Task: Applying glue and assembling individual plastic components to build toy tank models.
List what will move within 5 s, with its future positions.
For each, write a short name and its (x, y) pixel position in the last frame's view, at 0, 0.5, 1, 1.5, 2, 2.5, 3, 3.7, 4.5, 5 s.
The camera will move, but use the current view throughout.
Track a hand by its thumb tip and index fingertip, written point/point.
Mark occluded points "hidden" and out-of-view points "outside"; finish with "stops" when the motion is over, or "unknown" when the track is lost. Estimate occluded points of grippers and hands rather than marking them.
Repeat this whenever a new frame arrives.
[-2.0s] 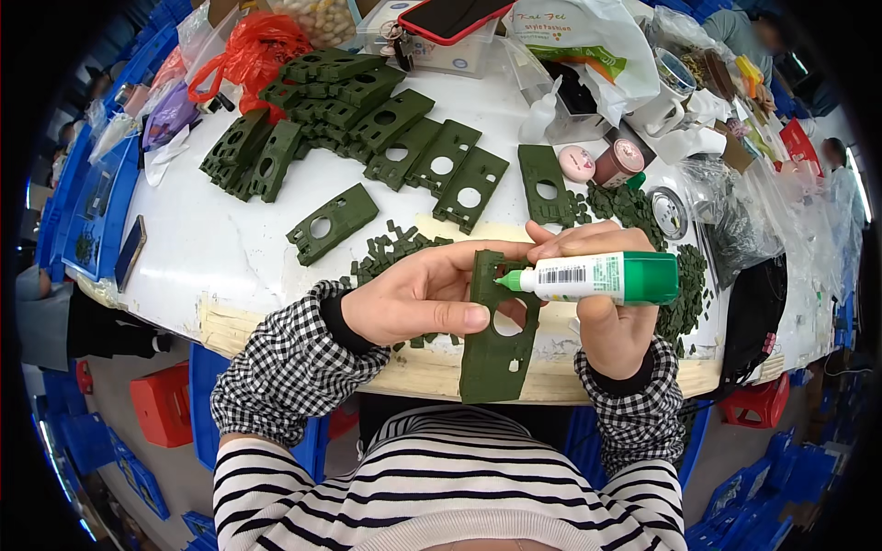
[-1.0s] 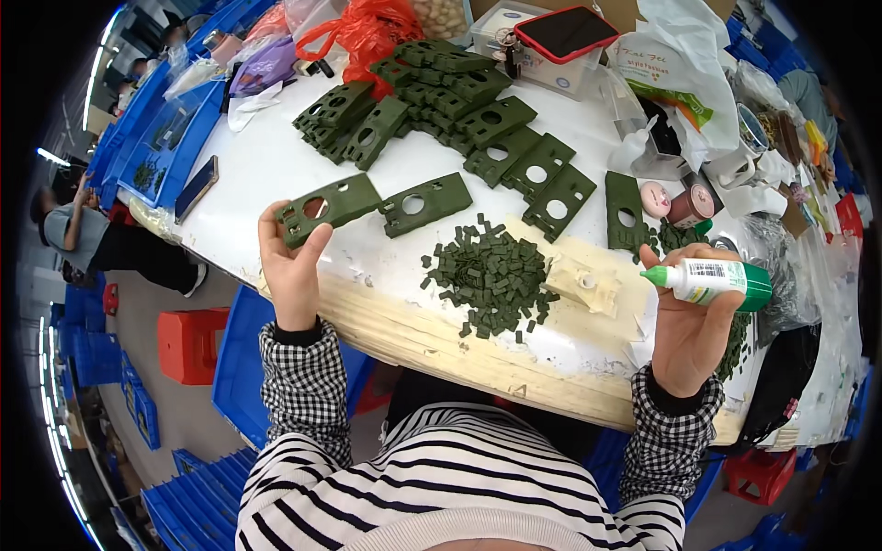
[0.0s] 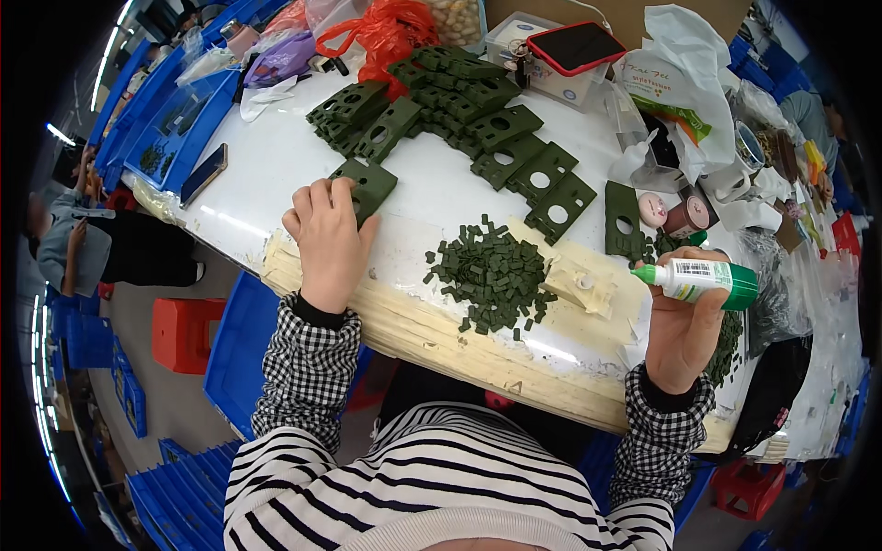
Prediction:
white and green glue bottle: (699, 281) (699, 278) (712, 281) (688, 277) (687, 276) (689, 276) (686, 277) (690, 282) (651, 296) (654, 295)
green plastic tank hull: (387, 129) (392, 125) (571, 211) (589, 259) (589, 257) (589, 258) (582, 252) (572, 244) (574, 335) (575, 336)
left hand: (374, 215)/(354, 190) (384, 158)/(369, 135) (533, 236)/(559, 158) (545, 291)/(567, 191) stops
right hand: (722, 299)/(696, 251) (726, 294)/(700, 248) (731, 305)/(707, 248) (691, 285)/(682, 251) (682, 284)/(681, 251) (686, 286)/(682, 250) (683, 287)/(678, 252) (721, 304)/(677, 255) (632, 316)/(629, 267) (644, 314)/(635, 267)

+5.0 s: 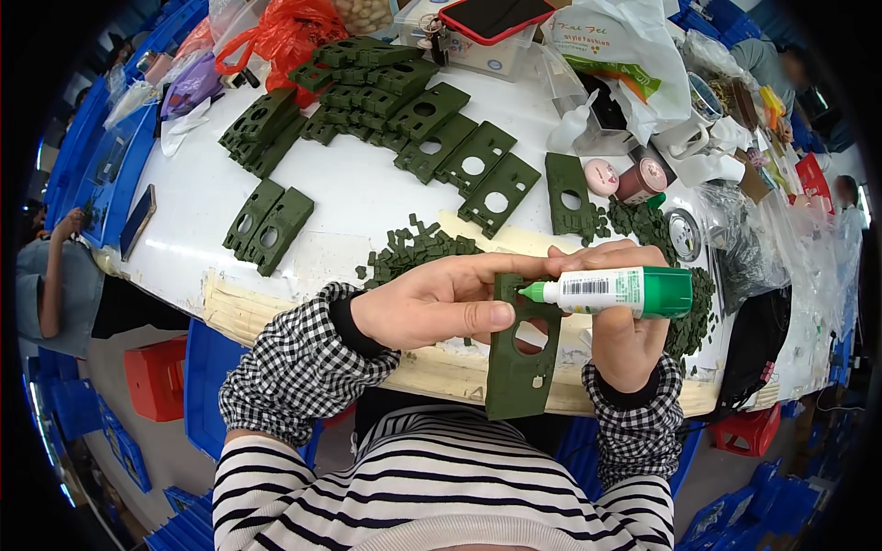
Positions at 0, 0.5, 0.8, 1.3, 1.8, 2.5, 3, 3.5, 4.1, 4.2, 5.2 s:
white and green glue bottle: (612, 292) (607, 298) (618, 294) (637, 283) (640, 279) (639, 279) (641, 279) (637, 281) (617, 300) (612, 303) (611, 297)
right hand: (601, 319)/(586, 259) (591, 331)/(580, 266) (613, 322)/(594, 264) (639, 309)/(614, 251) (637, 296)/(608, 256) (633, 296)/(619, 248) (641, 300)/(612, 254) (635, 302)/(609, 251) (597, 349)/(587, 267) (589, 353)/(582, 268) (580, 338)/(584, 261)

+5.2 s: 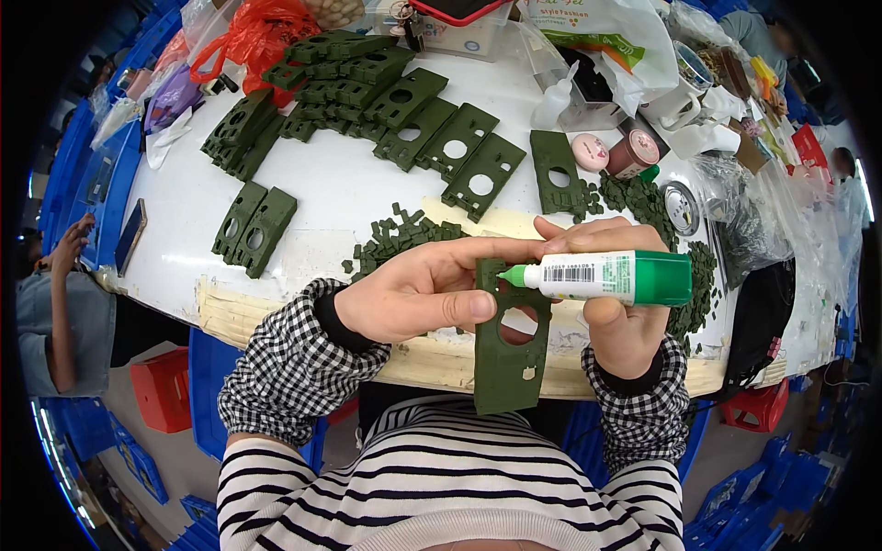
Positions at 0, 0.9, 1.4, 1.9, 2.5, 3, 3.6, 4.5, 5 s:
white and green glue bottle: (601, 277) (655, 236) (656, 231) (659, 212) (655, 212) (671, 218) (660, 212) (651, 229) (645, 227)
green plastic tank hull: (511, 335) (421, 253) (287, 245) stops
green plastic tank hull: (407, 96) (407, 96) (407, 96) (407, 96) (407, 96) (407, 96) (425, 87) (522, 240) (520, 235)
left hand: (498, 300)/(538, 246) (355, 277)/(386, 160) (294, 267)/(240, 244) outside outside outside (421, 109)/(404, 95) (495, 273)/(518, 198) (496, 273)/(518, 192)
right hand: (569, 323)/(570, 239) (696, 256)/(642, 203) (690, 251)/(650, 195) (682, 214)/(657, 177) (681, 218)/(654, 171) (708, 230)/(668, 175) (687, 222)/(659, 179) (660, 242)/(635, 196) (640, 234)/(632, 195)

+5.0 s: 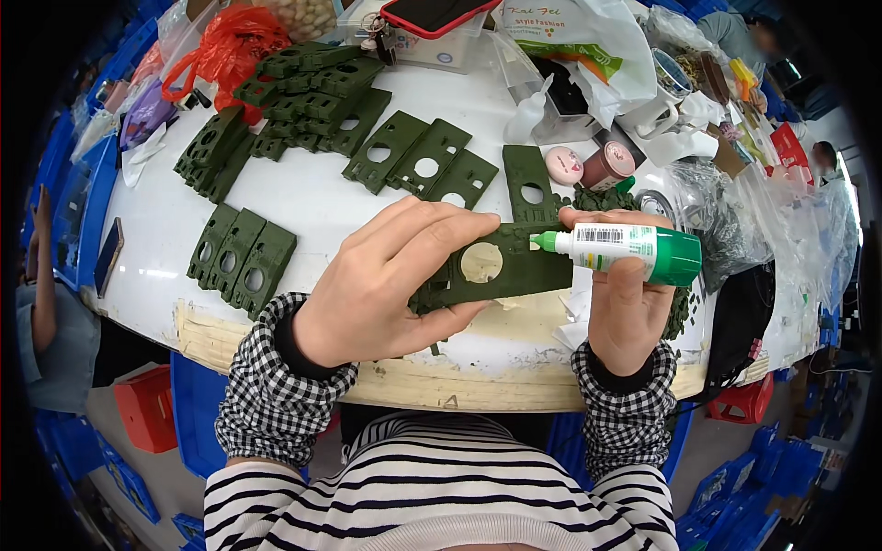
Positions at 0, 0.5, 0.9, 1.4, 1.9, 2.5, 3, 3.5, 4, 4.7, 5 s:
white and green glue bottle: (620, 251) (620, 252) (621, 251) (622, 254) (634, 250) (632, 267) (589, 276) stops
green plastic tank hull: (492, 263) (492, 265) (491, 264) (490, 263) (491, 260) (505, 300) (511, 335) stops
right hand: (616, 259)/(607, 217) (614, 262)/(606, 219) (616, 261)/(605, 220) (619, 262)/(602, 223) (654, 261)/(624, 218) (654, 294)/(612, 226) (568, 307)/(569, 240) (556, 310)/(561, 249) (554, 311)/(556, 247) (562, 313)/(555, 254) (576, 309)/(564, 247)

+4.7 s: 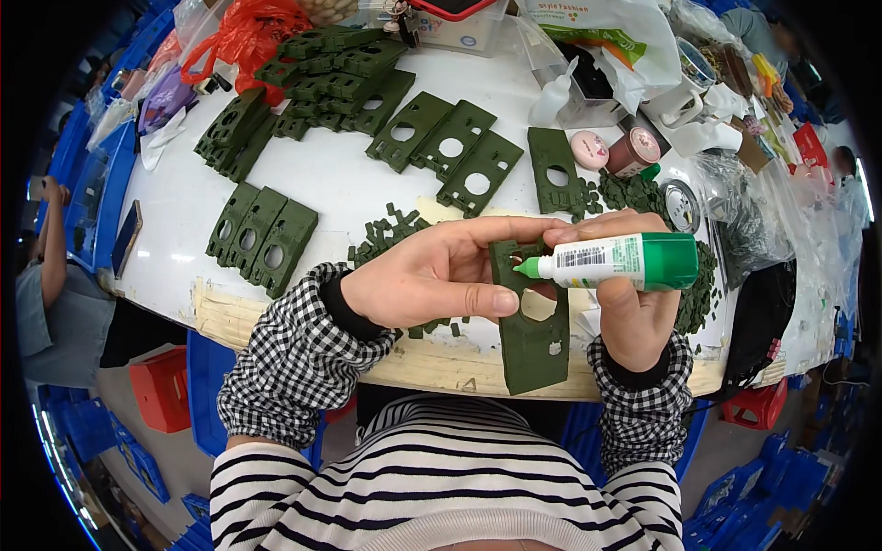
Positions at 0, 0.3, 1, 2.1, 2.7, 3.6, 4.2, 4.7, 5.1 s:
white and green glue bottle: (611, 260) (614, 259) (649, 246) (646, 246) (673, 229) (683, 210) (487, 385) (463, 391) (501, 407)
green plastic tank hull: (532, 317) (532, 316) (522, 319) (521, 316) (532, 233) (210, 269) (382, 299) (395, 294) (381, 296)
left hand: (522, 307)/(551, 226) (523, 307)/(552, 226) (528, 303)/(555, 222) (522, 299)/(551, 222) (495, 254)/(500, 153) (210, 309)/(166, 260) (366, 382)/(312, 270) (390, 366)/(333, 268) (375, 381)/(310, 266)
right hand: (586, 291)/(579, 232) (601, 288)/(588, 226) (647, 256)/(622, 221) (651, 258)/(617, 222) (709, 236)/(664, 188) (719, 213)/(678, 191) (478, 385)/(510, 359) (474, 391)/(500, 364) (490, 414)/(516, 384)

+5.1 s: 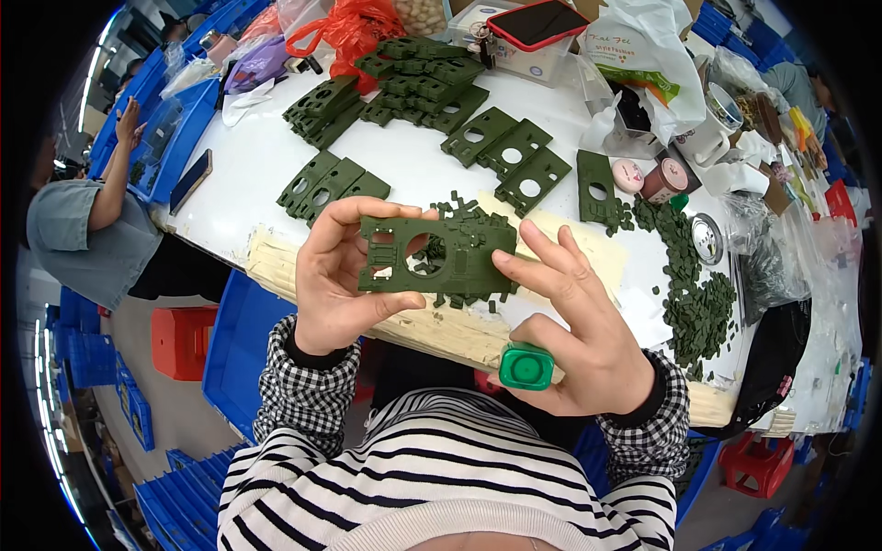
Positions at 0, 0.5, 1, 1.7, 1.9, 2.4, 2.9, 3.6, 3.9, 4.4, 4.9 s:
white and green glue bottle: (526, 365) (549, 365) (554, 343) (589, 314) (593, 308) (594, 306) (604, 298) (619, 287) (683, 251) (671, 233) (666, 232)
green plastic tank hull: (438, 256) (256, 191) (293, 180) (308, 165) stops
green plastic tank hull: (322, 101) (322, 101) (322, 101) (334, 94) (334, 96) (336, 97) (331, 98) (488, 126) (529, 125) (558, 223) (561, 222)
green plastic tank hull: hidden hidden hidden hidden hidden hidden hidden (501, 134) (541, 136) (485, 125) (485, 125)
left hand: (425, 306)/(393, 204) (257, 193)/(233, 189) (266, 179)/(270, 181) (327, 119)/(323, 94) (328, 123)/(326, 96) (327, 123)/(326, 95) (325, 124)/(322, 101) (477, 157)/(464, 130) (524, 166)/(510, 95) (532, 253)/(556, 187) (528, 246)/(559, 187)
right hand: (515, 375)/(544, 341) (510, 385)/(525, 341) (516, 362)/(535, 327) (542, 335)/(568, 296) (545, 330)/(570, 290) (544, 329)/(570, 289) unknown

